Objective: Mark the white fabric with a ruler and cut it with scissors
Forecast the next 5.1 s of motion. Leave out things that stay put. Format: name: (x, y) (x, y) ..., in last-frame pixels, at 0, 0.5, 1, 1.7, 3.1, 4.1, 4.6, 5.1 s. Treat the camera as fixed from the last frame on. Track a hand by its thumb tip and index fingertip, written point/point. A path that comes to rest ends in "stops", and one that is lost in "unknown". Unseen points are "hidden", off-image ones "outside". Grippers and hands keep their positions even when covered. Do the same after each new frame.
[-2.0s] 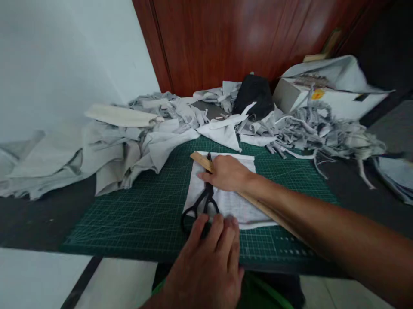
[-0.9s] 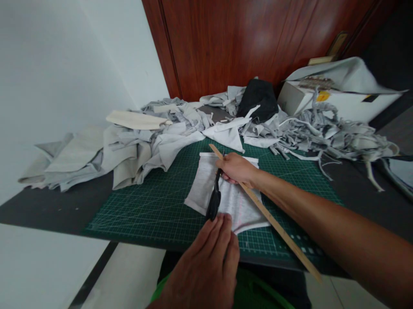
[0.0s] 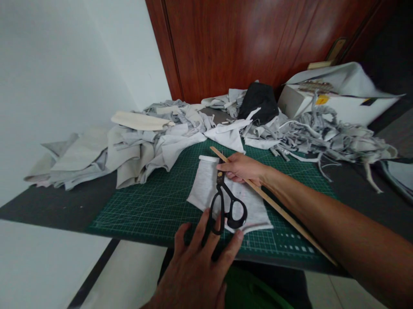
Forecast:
wooden ruler: (272, 203) (272, 209) (268, 212) (267, 213) (275, 207) (273, 211) stops
black scissors: (224, 200) (223, 197) (220, 196) (218, 199) (209, 201) (216, 203) stops
left hand: (225, 274)/(242, 234) (207, 269)/(224, 230) (193, 270)/(218, 237) (209, 199)/(215, 201) (205, 162)/(212, 149) (212, 173)/(214, 165) (206, 162)/(210, 156) (202, 208)/(207, 198)
right hand: (216, 168)/(227, 171) (217, 167)/(227, 169) (219, 165)/(226, 173) (213, 171)/(225, 176) (225, 176)/(210, 161) (225, 174)/(220, 162) (225, 176)/(216, 160) (208, 180)/(221, 170)

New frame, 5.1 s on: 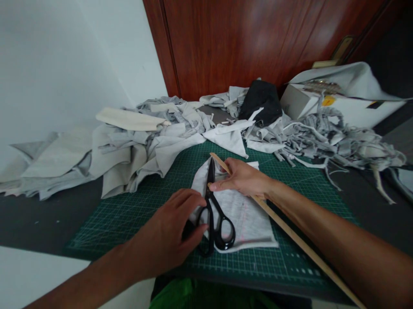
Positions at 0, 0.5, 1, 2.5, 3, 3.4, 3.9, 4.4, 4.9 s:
wooden ruler: (284, 227) (280, 225) (280, 227) (322, 208) (329, 206) (316, 209) (319, 205) (323, 208) (314, 215)
black scissors: (214, 211) (211, 212) (210, 206) (208, 203) stops
white rectangular fabric piece: (232, 206) (230, 204) (230, 204) (233, 194) stops
left hand: (201, 222)/(208, 211) (185, 226)/(199, 223) (183, 221)/(194, 236) (238, 190)/(245, 184) (247, 180)/(254, 174) (244, 184)/(257, 167) (253, 188)/(253, 164) (254, 185)/(261, 166) (257, 194)/(254, 158)
right hand: (208, 189)/(222, 176) (212, 200)/(222, 188) (209, 193)/(224, 188) (259, 161)/(263, 158) (266, 156)/(271, 156) (265, 158)/(269, 163) (272, 151)/(281, 161) (273, 146)/(284, 157) (258, 159)/(257, 166)

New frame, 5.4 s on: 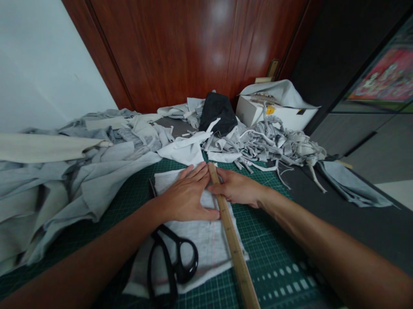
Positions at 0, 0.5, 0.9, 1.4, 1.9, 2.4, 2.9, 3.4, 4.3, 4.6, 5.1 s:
wooden ruler: (231, 235) (228, 234) (230, 231) (218, 233) (217, 231) (216, 230) (217, 230) (217, 235) (213, 233) (213, 232) (217, 232)
left hand: (219, 216)/(216, 170) (209, 198)/(216, 185) (212, 200)/(212, 170) (214, 192)/(217, 170) (223, 202)/(217, 168) (223, 203)/(217, 170) (223, 199)/(217, 168) (221, 197)/(217, 169) (216, 188)/(214, 166) stops
right hand: (209, 191)/(199, 179) (206, 198)/(201, 187) (212, 187)/(208, 177) (217, 185)/(215, 184) (220, 178)/(225, 159) (220, 182)/(215, 175) (221, 187)/(222, 182) (224, 189)/(222, 179) (218, 170)/(221, 171) (218, 169)/(221, 176) (222, 169)/(226, 175)

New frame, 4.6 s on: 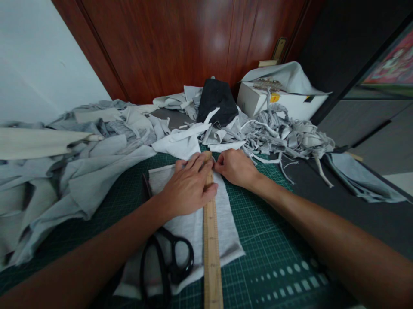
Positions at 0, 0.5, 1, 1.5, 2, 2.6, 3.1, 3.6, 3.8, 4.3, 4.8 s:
wooden ruler: (210, 229) (215, 229) (213, 228) (214, 229) (213, 224) (215, 226) (222, 239) (226, 236) stops
left hand: (214, 183)/(213, 163) (217, 183)/(215, 162) (216, 183)/(215, 164) (215, 184)/(215, 169) (217, 187)/(215, 165) (215, 223)/(213, 163) (220, 223)/(217, 167) (224, 223)/(217, 166) stops
right hand: (216, 162)/(220, 170) (221, 163)/(225, 169) (220, 163)/(216, 157) stops

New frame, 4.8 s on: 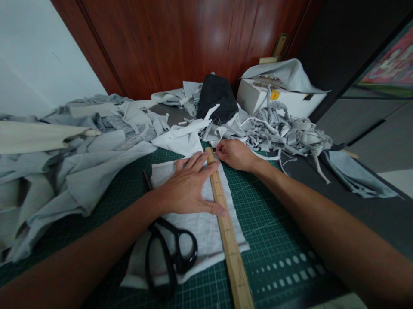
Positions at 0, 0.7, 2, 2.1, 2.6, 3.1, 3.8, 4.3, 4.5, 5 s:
left hand: (227, 217)/(219, 163) (224, 226)/(219, 163) stops
right hand: (218, 151)/(217, 153) (245, 255)/(241, 260) (265, 295)/(239, 272) (270, 300)/(244, 280) (259, 280)/(254, 290) (261, 279)/(258, 294) (247, 252)/(242, 262) (214, 224)/(217, 208) (209, 225)/(214, 209) (209, 223)/(211, 204)

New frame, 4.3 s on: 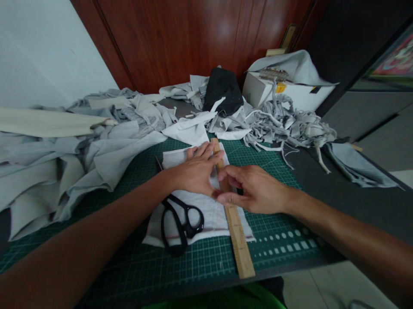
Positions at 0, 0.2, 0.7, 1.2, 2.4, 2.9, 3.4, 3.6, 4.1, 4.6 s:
wooden ruler: (231, 209) (230, 208) (231, 209) (231, 209) (231, 209) (230, 212) (227, 205) (227, 201) (230, 208) (231, 211)
left hand: (224, 200)/(222, 153) (220, 198)/(221, 152) (218, 250)/(227, 202) (221, 263)/(236, 247) (216, 252)/(236, 249) (221, 161)/(228, 160) (221, 172)/(224, 154) (221, 172)/(225, 156) (225, 177)/(225, 158) (228, 187)/(228, 159)
right hand: (217, 201)/(221, 189) (213, 203)/(218, 191) (213, 201)/(214, 187) (213, 198)/(214, 185) (215, 196)/(218, 190) (214, 196)/(214, 186) (211, 197)/(211, 187) (213, 197)/(213, 192) (228, 153)/(223, 150) (228, 155)/(222, 152)

